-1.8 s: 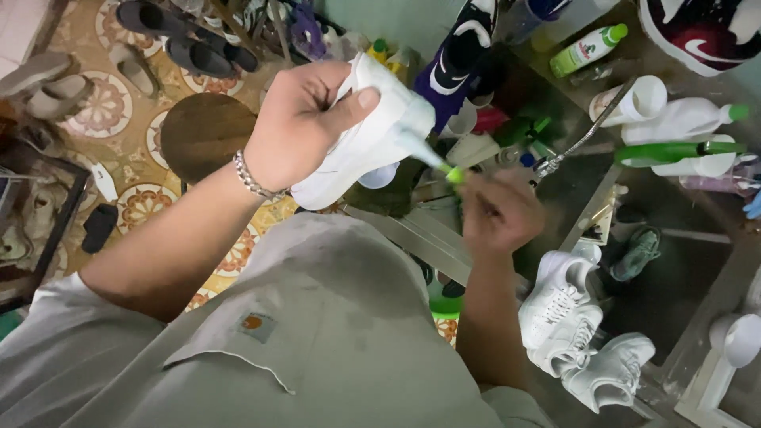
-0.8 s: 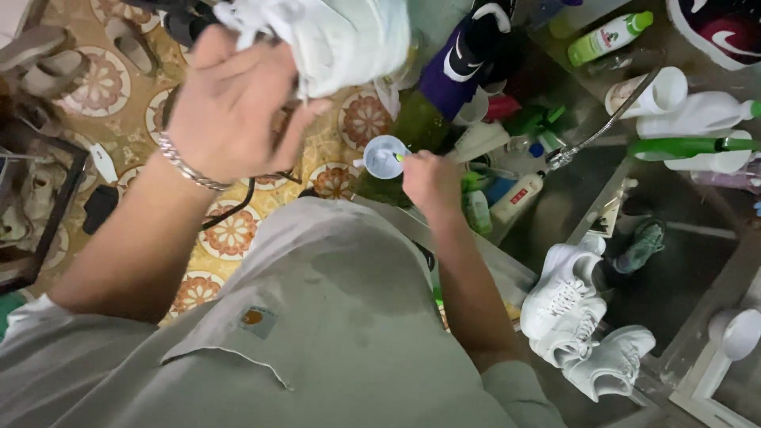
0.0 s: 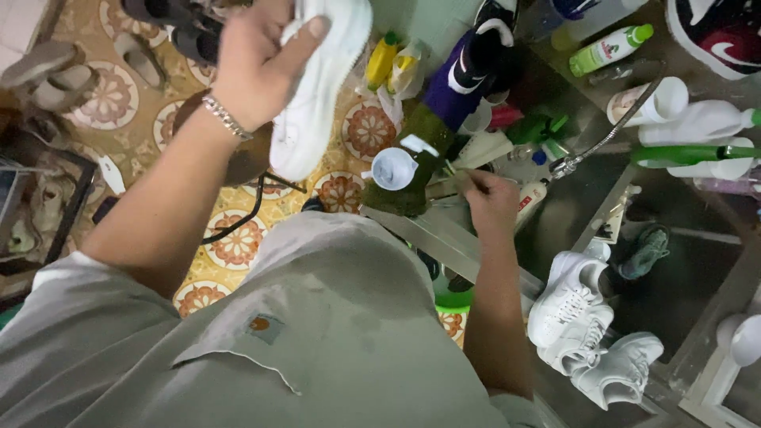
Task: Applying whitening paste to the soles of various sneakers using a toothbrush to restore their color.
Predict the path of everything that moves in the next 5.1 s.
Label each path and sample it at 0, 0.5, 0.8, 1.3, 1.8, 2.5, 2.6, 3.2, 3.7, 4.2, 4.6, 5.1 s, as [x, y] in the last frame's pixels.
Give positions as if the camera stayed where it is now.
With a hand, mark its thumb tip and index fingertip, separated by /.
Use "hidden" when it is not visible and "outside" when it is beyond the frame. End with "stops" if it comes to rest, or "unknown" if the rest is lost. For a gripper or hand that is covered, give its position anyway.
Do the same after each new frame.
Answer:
white sneaker: [315, 83] [422, 139] [440, 143] [445, 132] [420, 122] [335, 98] [324, 91] [309, 90] [372, 116] [406, 126] [395, 127] [333, 105]
green-handled toothbrush: [446, 165] [500, 161] [483, 189] [493, 175] [440, 212] [425, 162] [406, 164] [406, 165] [450, 188] [459, 208] [454, 197] [446, 159]
left hand: [320, 19]/[282, 60] [463, 67]/[400, 76] [486, 74]/[421, 82] [483, 59]/[414, 71] [454, 43]/[388, 61] [345, 77]/[333, 6] [314, 103]/[302, 50] [306, 85]/[276, 74] [356, 63]/[335, 79] [395, 67]/[387, 81] [381, 73]/[382, 84] [305, 66]/[299, 68]
right hand: [459, 179]/[459, 170] [504, 173]/[511, 167] [495, 195]/[501, 193] [497, 188]/[502, 184] [461, 215]/[463, 209] [431, 167]/[435, 164] [417, 167]/[423, 180] [417, 165]/[424, 181] [461, 201]/[459, 194] [470, 214]/[472, 208] [466, 196]/[469, 196] [455, 172]/[456, 161]

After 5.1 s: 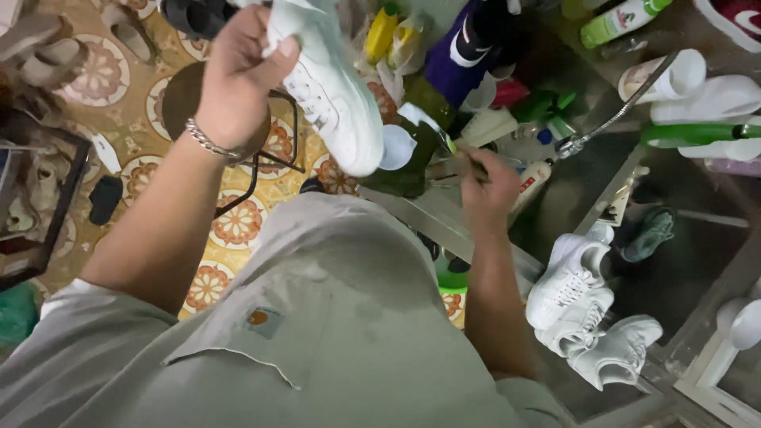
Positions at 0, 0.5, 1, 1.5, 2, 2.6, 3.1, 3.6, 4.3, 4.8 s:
white sneaker: [327, 83] [263, 90] [298, 101] [367, 122] [364, 120] [364, 122] [349, 84] [513, 153] [697, 365] [667, 398]
green-handled toothbrush: [448, 141] [442, 144] [436, 147] [468, 159] [475, 172] [446, 196] [408, 162] hidden hidden hidden
left hand: [296, 40]/[290, 42] [244, 51]/[206, 75] [279, 53]/[249, 94] [353, 59]/[294, 81] [341, 56]/[338, 78] [342, 52]/[317, 80] [331, 29]/[316, 38] [422, 155]/[445, 168] [523, 214]/[538, 237] unknown
right hand: [457, 156]/[459, 144] [415, 162]/[409, 176] [447, 155]/[451, 151] [473, 173]/[470, 178] [479, 185]/[484, 182] [459, 205]/[458, 196] [415, 169]/[413, 169] [494, 201]/[513, 194] [644, 411]/[652, 405] [645, 395]/[644, 398]

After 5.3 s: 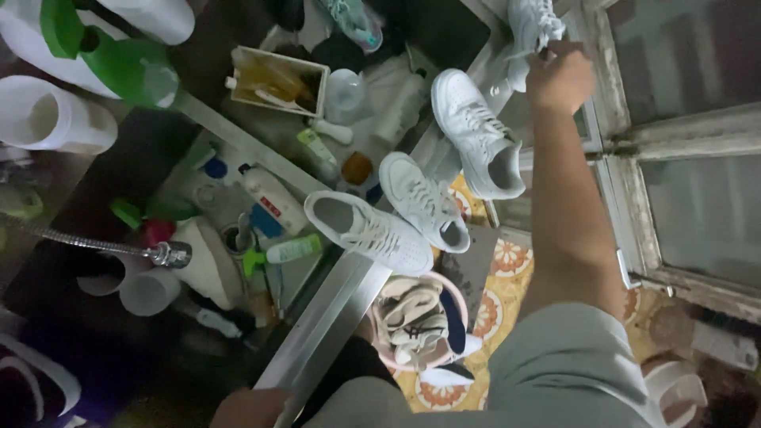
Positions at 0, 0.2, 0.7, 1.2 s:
white sneaker: [533, 33] [539, 49] stops
white sneaker: [478, 133] [478, 133] [477, 130] [487, 105]
left hand: [279, 401]/[279, 414] [290, 420]/[295, 412] outside/[295, 405] outside/[290, 414]
right hand: [538, 57]/[542, 56] [497, 145]/[494, 158] [473, 177]/[489, 186] [481, 152]/[500, 149]

